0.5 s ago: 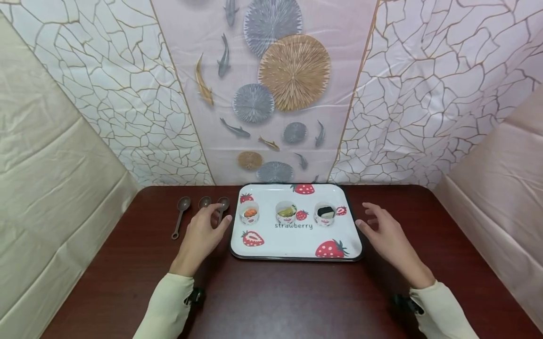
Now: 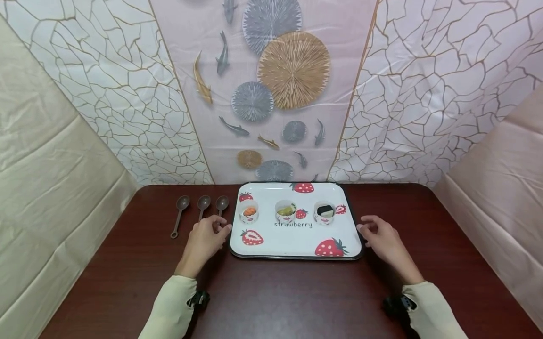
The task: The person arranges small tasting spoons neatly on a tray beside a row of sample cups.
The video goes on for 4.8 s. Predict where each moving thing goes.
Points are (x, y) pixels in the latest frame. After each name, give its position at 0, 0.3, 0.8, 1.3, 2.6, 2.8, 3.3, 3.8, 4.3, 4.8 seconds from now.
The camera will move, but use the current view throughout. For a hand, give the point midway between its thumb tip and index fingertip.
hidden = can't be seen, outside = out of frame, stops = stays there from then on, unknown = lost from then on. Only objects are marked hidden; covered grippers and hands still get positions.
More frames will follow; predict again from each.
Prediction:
left hand: (234, 224) (237, 232) (236, 235) (235, 235) (223, 230) (223, 232) (223, 233) (225, 234) (225, 226) (225, 223)

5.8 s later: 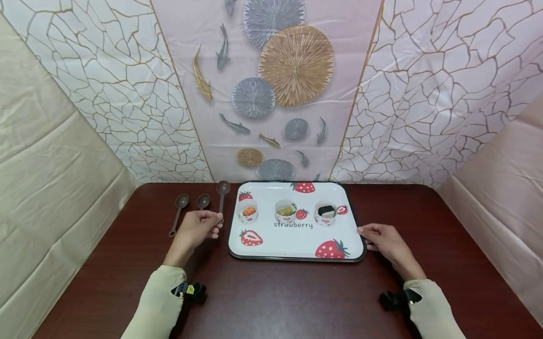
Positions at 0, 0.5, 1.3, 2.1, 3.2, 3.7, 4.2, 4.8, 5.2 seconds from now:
small brown spoon: (221, 202) (228, 196) (244, 193) (257, 196) (265, 209) (266, 212) stops
left hand: (228, 215) (234, 211) (245, 211) (258, 219) (269, 228) (269, 229) (269, 232) (267, 232) (262, 226)

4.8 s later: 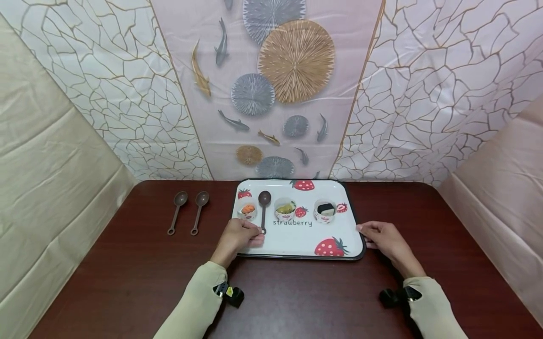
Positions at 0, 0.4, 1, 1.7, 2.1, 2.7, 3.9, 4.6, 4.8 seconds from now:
left hand: (267, 230) (261, 224) (230, 211) (204, 215) (200, 223) (201, 229) (208, 229) (206, 223) (209, 222)

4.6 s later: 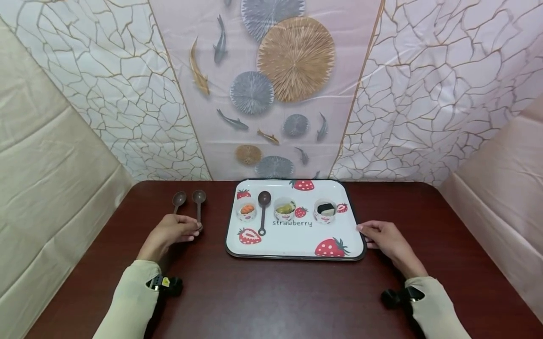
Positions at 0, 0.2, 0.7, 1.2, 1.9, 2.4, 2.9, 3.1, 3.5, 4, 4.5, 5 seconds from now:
small brown spoon: (199, 210) (199, 208) (205, 203) (213, 196) (232, 194) (250, 193) (260, 192) (265, 191) (270, 191) (277, 191) (282, 192) (289, 195)
left hand: (205, 223) (207, 222) (213, 217) (222, 213) (239, 214) (252, 212) (260, 212) (264, 212) (270, 213) (278, 212) (284, 213) (290, 215)

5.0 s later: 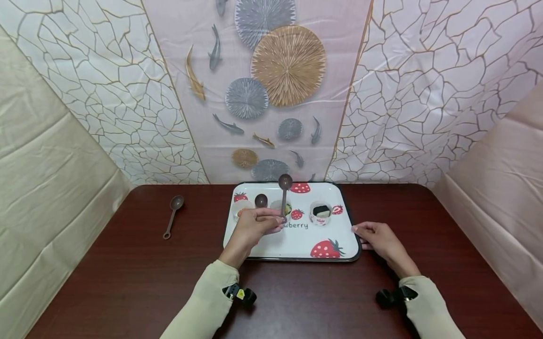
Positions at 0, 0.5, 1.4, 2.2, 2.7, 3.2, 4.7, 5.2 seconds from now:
small brown spoon: (284, 197) (289, 199) (299, 206) (298, 216) stops
left hand: (285, 217) (291, 220) (301, 223) (302, 229) (302, 231) (301, 231) (278, 223) (270, 225)

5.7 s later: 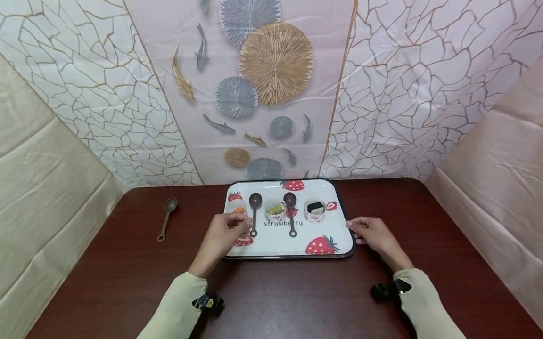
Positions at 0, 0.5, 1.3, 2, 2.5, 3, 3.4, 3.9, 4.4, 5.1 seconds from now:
left hand: (255, 223) (252, 220) (237, 218) (222, 218) (206, 220) (193, 221) (182, 221) (173, 225) (170, 232) (174, 233)

